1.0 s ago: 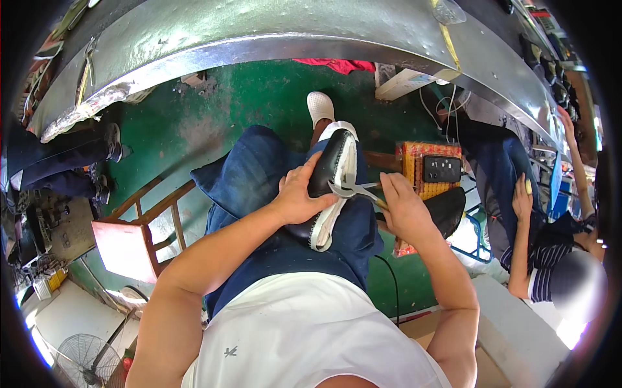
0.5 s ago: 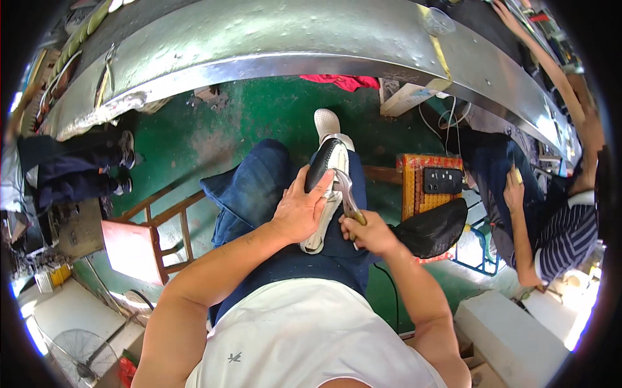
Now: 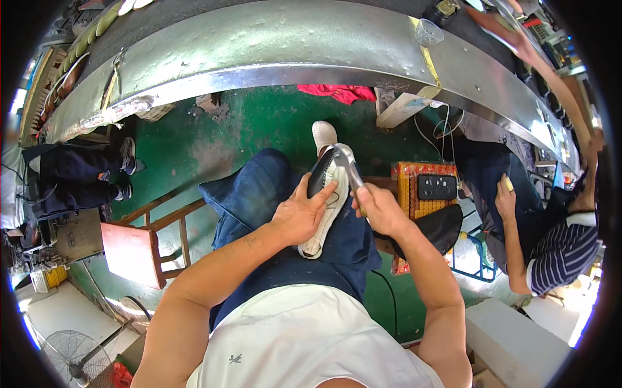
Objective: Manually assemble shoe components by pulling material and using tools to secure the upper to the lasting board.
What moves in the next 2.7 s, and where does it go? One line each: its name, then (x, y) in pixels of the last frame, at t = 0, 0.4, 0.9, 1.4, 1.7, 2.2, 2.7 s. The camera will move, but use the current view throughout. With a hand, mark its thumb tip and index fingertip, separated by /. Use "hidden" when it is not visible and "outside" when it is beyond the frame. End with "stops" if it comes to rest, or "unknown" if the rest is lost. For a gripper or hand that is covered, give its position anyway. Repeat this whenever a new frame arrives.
metal lasting pliers: (355, 180) (344, 191) (337, 239) (328, 236) (326, 235) (330, 237) (333, 241)
left hand: (323, 207)/(331, 179) (323, 204)/(300, 169) (331, 208)/(313, 167) (328, 206)/(310, 165) (319, 204)/(314, 166) (319, 204)/(309, 166) (308, 222)/(292, 178)
right hand: (359, 187)/(358, 202) (351, 207)/(356, 214) (349, 259)/(358, 251) (341, 254)/(354, 245) (333, 251)/(343, 245) (335, 254)/(345, 248) (338, 254)/(350, 250)

